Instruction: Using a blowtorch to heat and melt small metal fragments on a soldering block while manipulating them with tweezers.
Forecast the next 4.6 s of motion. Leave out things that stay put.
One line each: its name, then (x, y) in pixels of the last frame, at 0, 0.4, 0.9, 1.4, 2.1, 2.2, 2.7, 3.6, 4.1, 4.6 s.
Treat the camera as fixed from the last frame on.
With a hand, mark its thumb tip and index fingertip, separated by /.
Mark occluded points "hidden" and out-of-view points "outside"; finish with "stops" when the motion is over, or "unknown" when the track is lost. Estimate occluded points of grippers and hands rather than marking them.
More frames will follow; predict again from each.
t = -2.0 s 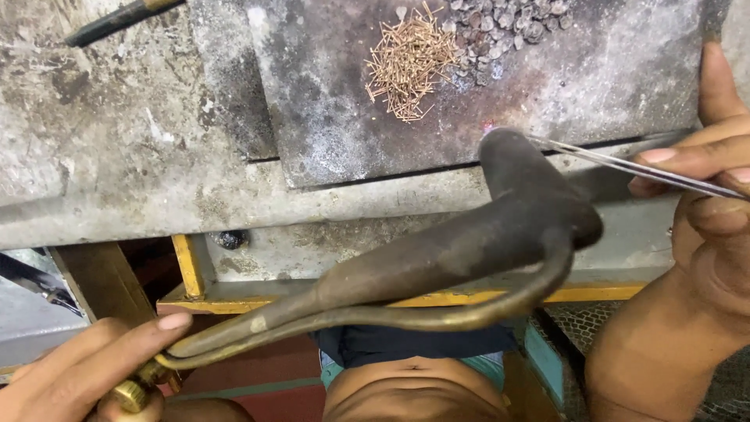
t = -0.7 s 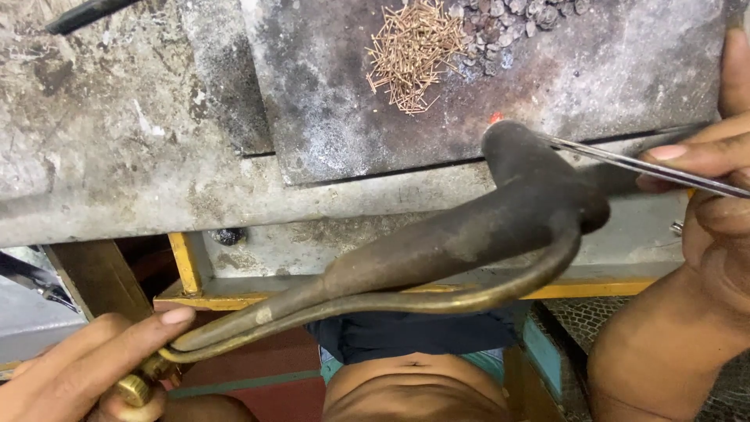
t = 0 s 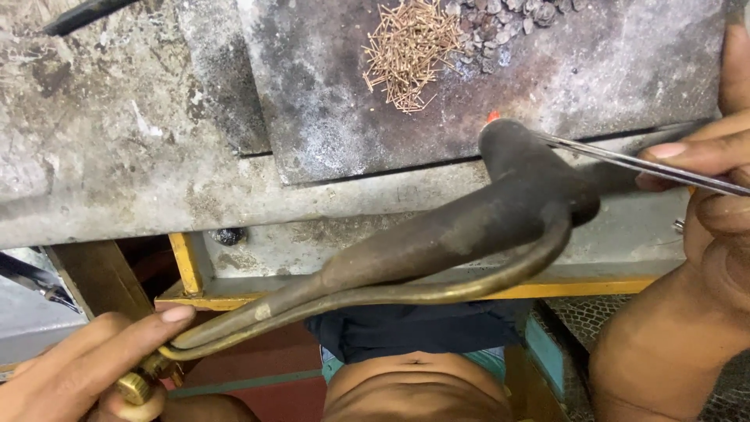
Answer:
blowtorch with brass valve: (398, 256) (397, 256) (396, 254) (368, 254) (241, 217) (167, 210) (163, 173) (247, 193) (353, 246) (366, 262)
long steel tweezers: (654, 168) (655, 169) (654, 169) (654, 169) (667, 148) (699, 126) outside (712, 166) (696, 193) (665, 182)
small metal fragment: (493, 116) (493, 116) (493, 116) (502, 110) (517, 101) hidden hidden hidden hidden hidden
left hand: (139, 361)/(191, 311) (145, 358)/(191, 311) (136, 360)/(191, 307) (128, 366)/(159, 310) (112, 396)/(115, 324) (109, 396)/(117, 337) (128, 375)/(115, 285) (129, 382)/(120, 287) (148, 356)/(194, 295) (167, 378)/(196, 302)
right hand: (716, 161)/(667, 167) (709, 159)/(664, 159) (709, 160)/(666, 160) (718, 162)/(663, 156) outside/(691, 143) outside/(736, 133) outside (661, 159)/outside (660, 205)/(733, 184) (682, 205)/(729, 181)

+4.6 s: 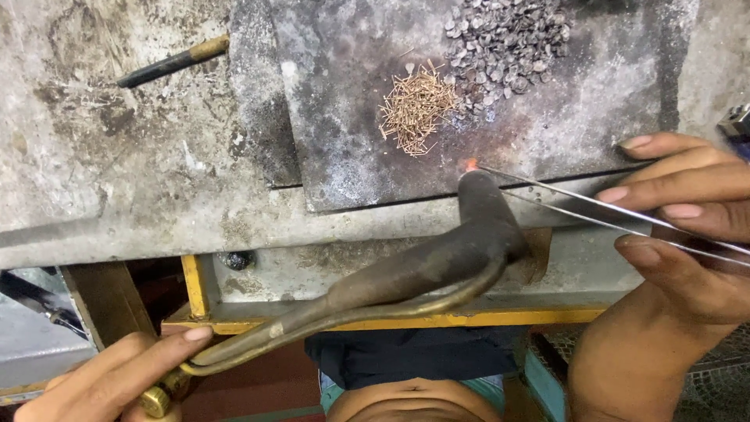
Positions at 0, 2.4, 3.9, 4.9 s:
blowtorch with brass valve: (369, 288) (184, 241) (362, 295) (370, 291)
long steel tweezers: (621, 219) (578, 58) (632, 198) (616, 193)
left hand: (182, 397)/(212, 324) (50, 392)/(54, 343) (147, 398)/(203, 335) (147, 410)/(196, 341)
right hand: (636, 238)/(668, 219) (581, 29)/(578, 65) (678, 216)/(680, 203) (660, 196)/(628, 189)

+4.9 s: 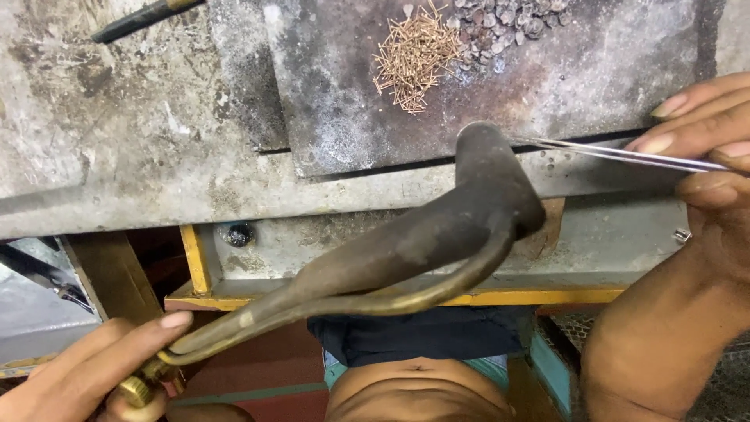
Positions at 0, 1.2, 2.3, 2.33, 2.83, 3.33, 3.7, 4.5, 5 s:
blowtorch with brass valve: (369, 265) (374, 255) (371, 254) (371, 254) (365, 253) (349, 256) (329, 256) (201, 188) (139, 155)
long steel tweezers: (639, 157) (633, 162) (630, 165) (631, 165) (630, 165) (625, 167) (620, 168) outside outside
left hand: (139, 379)/(188, 312) (146, 374)/(199, 307) (172, 368)/(205, 299) (163, 371)/(203, 300) (148, 368)/(203, 302) (133, 366)/(173, 308) (141, 378)/(158, 306) unknown
right hand: (689, 158)/(652, 153) (687, 169)/(651, 156) (678, 167)/(651, 160) (683, 170)/(653, 163) (687, 169)/(660, 165) (679, 168)/(654, 164) (680, 170)/(653, 165) unknown

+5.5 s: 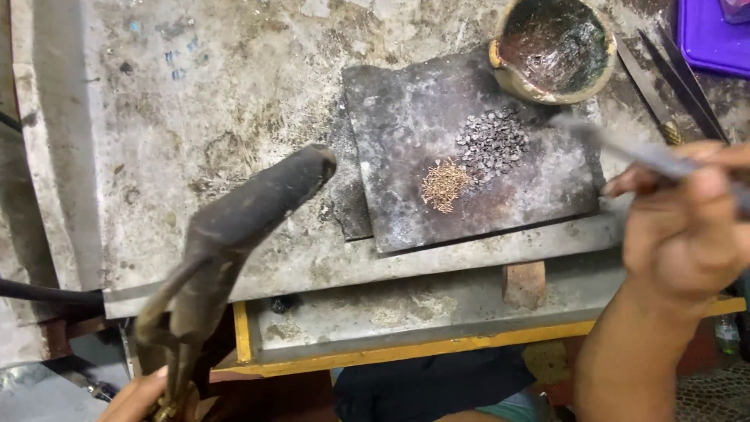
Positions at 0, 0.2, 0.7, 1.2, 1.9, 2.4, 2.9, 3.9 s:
blowtorch with brass valve: (211, 272) (174, 270) (147, 255) (218, 254) (409, 306) (398, 302) (406, 313) (393, 314)
long steel tweezers: (662, 162) (627, 223) (621, 241) (626, 235) (615, 233) (606, 246) (605, 242) (597, 242)
left hand: (191, 416)/(187, 364) (198, 411)/outside (195, 416)/(219, 420) outside (289, 383)/(314, 358) (283, 400)/(306, 357) (264, 418)/(306, 365) (259, 421)/(299, 366)
right hand: (704, 177)/(707, 164) (590, 228)/(624, 207) (578, 236)/(610, 228) (603, 223)/(630, 233) (618, 245)/(639, 224) (595, 255)/(620, 235) (605, 250)/(621, 235) (598, 250)/(612, 239)

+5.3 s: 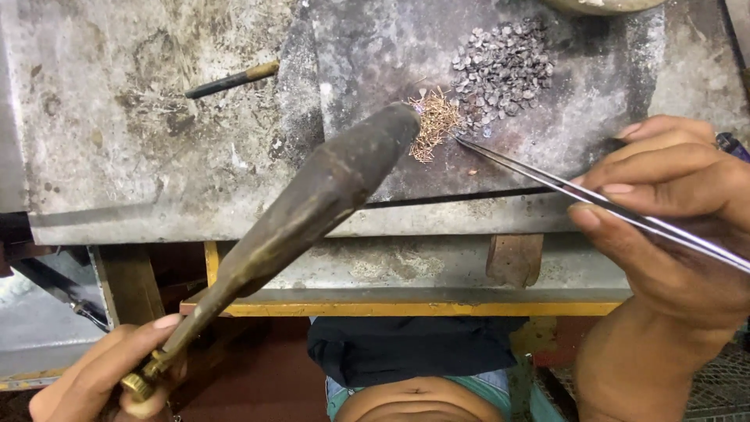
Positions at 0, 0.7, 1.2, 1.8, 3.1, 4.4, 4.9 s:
blowtorch with brass valve: (281, 234) (270, 225) (271, 225) (294, 237) (380, 265) (383, 264) (384, 260)
long steel tweezers: (609, 207) (658, 194) (654, 183) (626, 86) (626, 213) stops
left hand: (157, 370)/(179, 316) (160, 373)/(176, 310) (162, 373)/(177, 310) (177, 376)/(194, 321) (191, 342)/(240, 314) (191, 332)/(242, 310) (202, 339)/(243, 313)
right hand: (574, 205)/(630, 200) (697, 195)/(699, 214) (689, 174)/(702, 187) (624, 65)/(628, 110) (631, 225)/(659, 211) (634, 228)/(642, 216) (638, 226)/(646, 212)

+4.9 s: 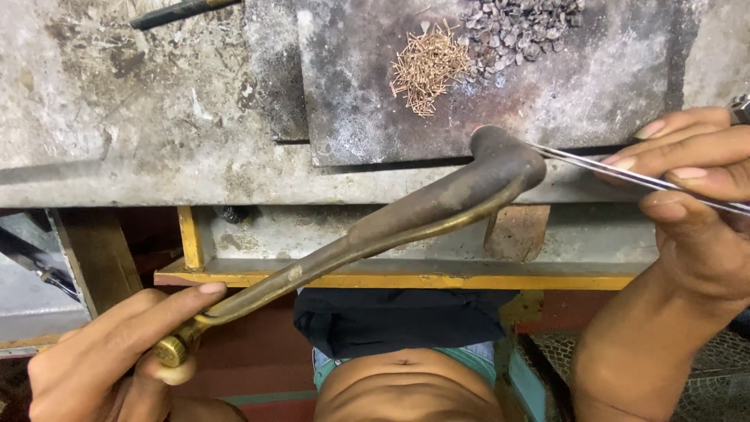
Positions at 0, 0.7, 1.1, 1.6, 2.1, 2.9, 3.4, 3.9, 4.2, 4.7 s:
blowtorch with brass valve: (375, 232) (373, 231) (369, 234) (350, 238) (315, 236) (215, 186) (180, 180) (206, 182) (233, 183) (343, 238)
long steel tweezers: (645, 181) (643, 185) (637, 184) (631, 183) (623, 185) outside outside (681, 193) (700, 189) (704, 178)
small metal fragment: (476, 133) (476, 133) (476, 133) (476, 133) (476, 133) outside hidden hidden hidden hidden
left hand: (162, 320)/(212, 290) (162, 320)/(212, 288) (153, 330)/(211, 292) (143, 338)/(199, 293) (133, 364)/(172, 298) (128, 361)/(134, 288) (142, 357)/(132, 276) (144, 359)/(156, 275) (141, 362)/(144, 281) (173, 333)/(214, 284)
right hand: (662, 199)/(675, 183) (662, 204)/(674, 189) (659, 203)/(674, 187) (664, 206)/(673, 188) (649, 211)/(679, 184) outside (744, 150)/outside (604, 177)/(653, 170) (651, 168)/(696, 179) (715, 146)/(741, 188)

